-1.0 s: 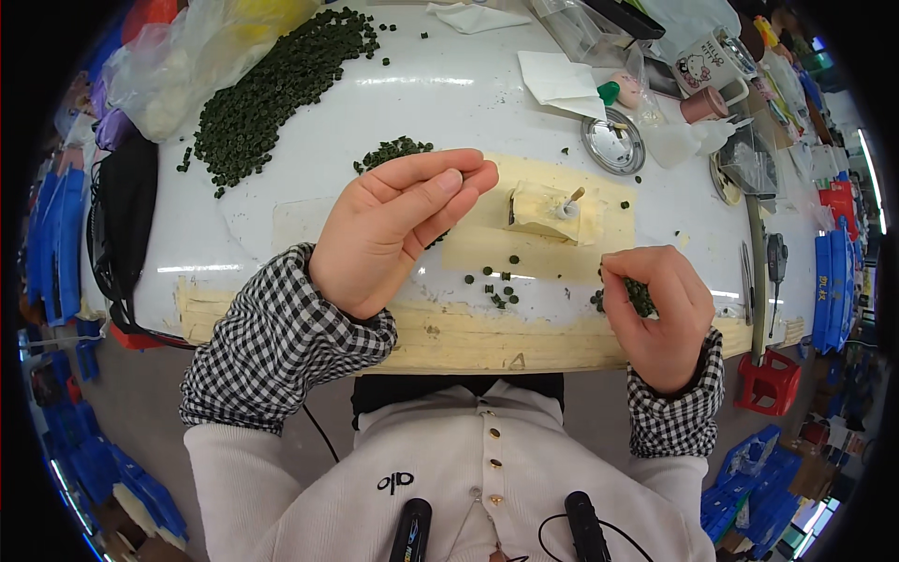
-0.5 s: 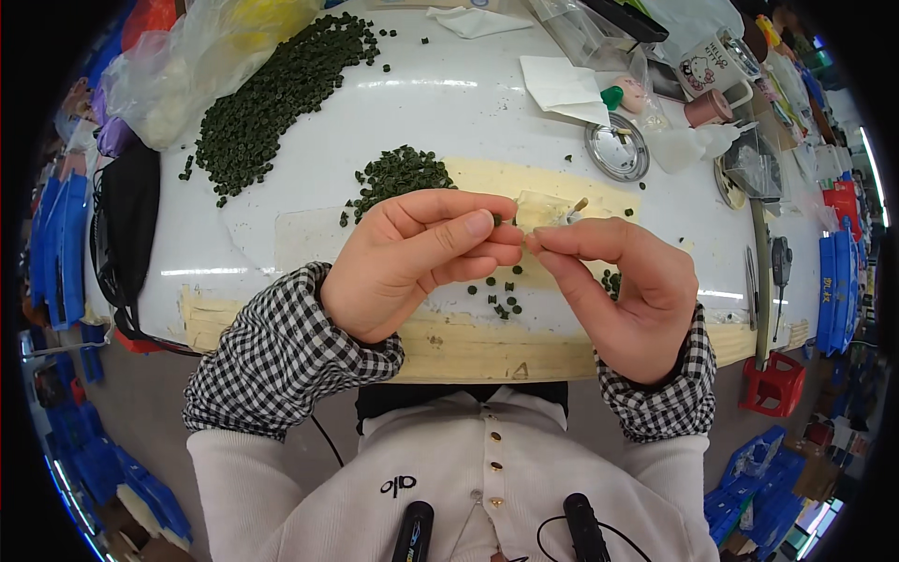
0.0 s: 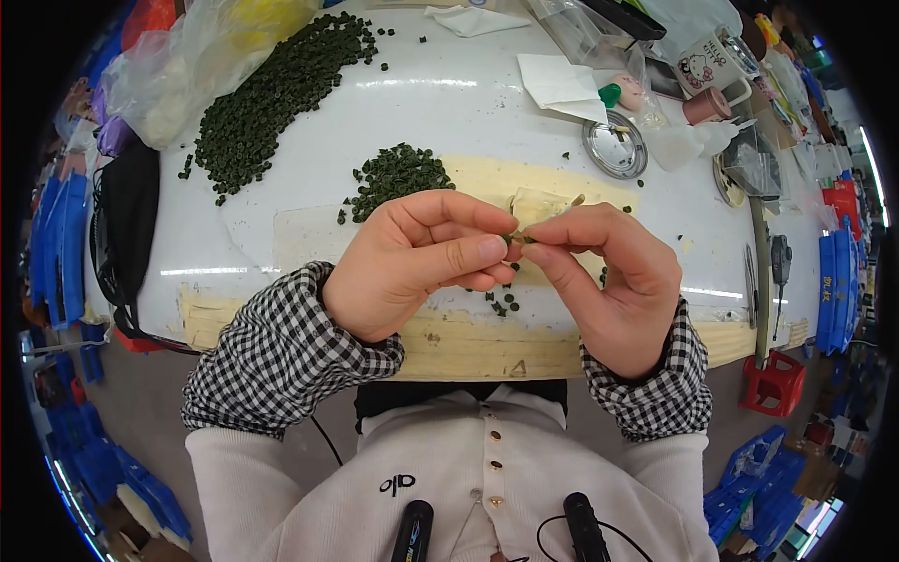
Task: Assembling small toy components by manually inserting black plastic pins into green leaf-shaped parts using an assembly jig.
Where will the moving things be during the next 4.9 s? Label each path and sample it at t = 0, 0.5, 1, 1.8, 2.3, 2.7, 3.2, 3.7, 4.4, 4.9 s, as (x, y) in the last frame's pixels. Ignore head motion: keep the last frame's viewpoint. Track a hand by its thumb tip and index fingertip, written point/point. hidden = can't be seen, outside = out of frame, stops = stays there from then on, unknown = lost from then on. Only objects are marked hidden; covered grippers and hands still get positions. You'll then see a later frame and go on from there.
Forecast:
small dark green round plastic part: (507, 240) (507, 239) (498, 222) (498, 218) (498, 224) (499, 218) (499, 215) (500, 217) (523, 262) (523, 262)
tiny dark green plastic insert: (524, 237) (516, 237) (502, 221) (504, 217) (502, 224) (505, 217) (505, 215) (506, 217) (527, 262) (527, 262)
thin needle applicator tool: (579, 201) (579, 201) (579, 201) (579, 201) (579, 201) (579, 201) (581, 201) (583, 201) (567, 255) (559, 258)
left hand: (484, 241)/(507, 222) (482, 234)/(504, 228) (479, 225)/(497, 214) (477, 236)/(490, 209) (474, 244)/(489, 223) (477, 237)/(489, 212) (477, 233)/(489, 209) (478, 234)/(489, 211) (494, 273)/(512, 252) (493, 276)/(511, 254)
right hand: (544, 255)/(540, 232) (539, 253)/(531, 232) (527, 263)/(509, 228) (530, 261)/(507, 216) (528, 268)/(504, 225) (531, 263)/(510, 218) (554, 244)/(542, 208) (588, 207)/(594, 188) (587, 245)/(589, 230) (567, 253)/(574, 239)

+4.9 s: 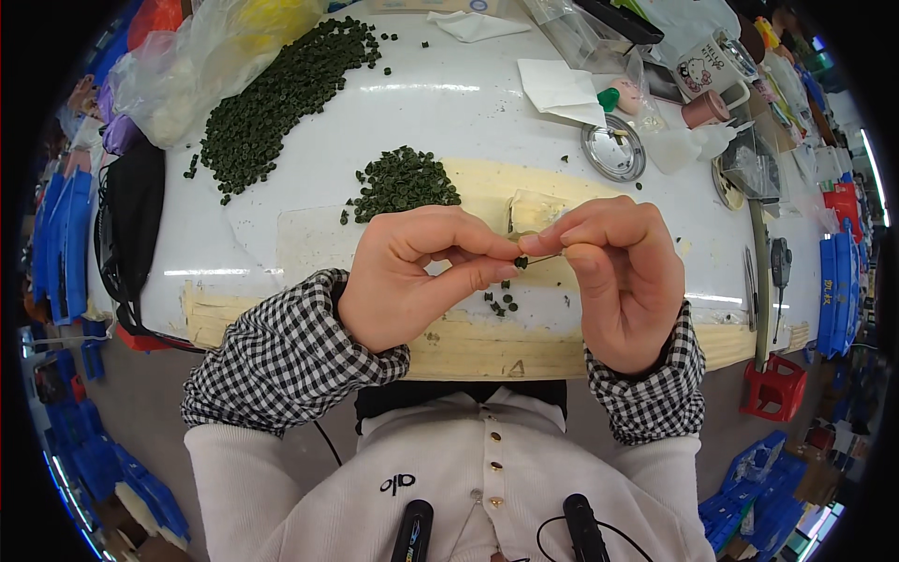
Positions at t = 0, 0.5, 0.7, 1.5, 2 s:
small dark green round plastic part: (520, 261) (512, 245) (506, 236) (500, 230) (500, 230)
tiny dark green plastic insert: (524, 261) (516, 245) (511, 236) (505, 229) (505, 229)
thin needle applicator tool: (553, 256) (574, 204) stops
left hand: (491, 275)/(508, 254) (491, 261)/(504, 241) (489, 255)/(500, 230) (479, 245)/(494, 223) (476, 245)/(494, 224)
right hand: (561, 251)/(568, 237) (587, 203)/(602, 201) (588, 209)/(600, 196) (528, 270)/(509, 226) (527, 271)/(509, 229)

